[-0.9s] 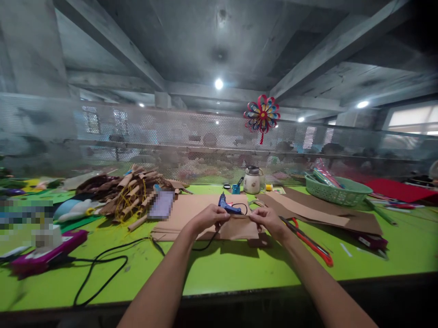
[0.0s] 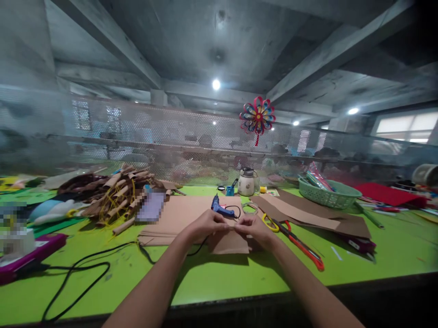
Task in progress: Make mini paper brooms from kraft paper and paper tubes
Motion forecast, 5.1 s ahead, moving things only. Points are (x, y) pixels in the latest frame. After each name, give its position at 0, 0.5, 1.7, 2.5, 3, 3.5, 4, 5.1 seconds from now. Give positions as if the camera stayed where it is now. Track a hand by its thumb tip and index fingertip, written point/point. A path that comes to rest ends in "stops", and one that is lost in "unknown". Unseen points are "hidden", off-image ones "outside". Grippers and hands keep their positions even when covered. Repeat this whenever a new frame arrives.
small kraft paper sheet: (230, 240) (230, 246) (234, 269) (233, 272) (231, 270) (229, 271) (227, 269) (223, 270)
left hand: (232, 227)/(227, 231) (231, 237)/(226, 238) (224, 282)/(232, 282) (223, 281)/(226, 283) (222, 279)/(220, 281) (220, 276)/(217, 277) (223, 279)/(228, 282) (213, 290)/(224, 288)
right hand: (235, 228)/(238, 232) (234, 233)/(238, 236) (246, 282)/(242, 293) (245, 278)/(244, 283) (244, 277)/(244, 281) (238, 277)/(238, 281) (238, 279)/(237, 278) (238, 282)/(230, 282)

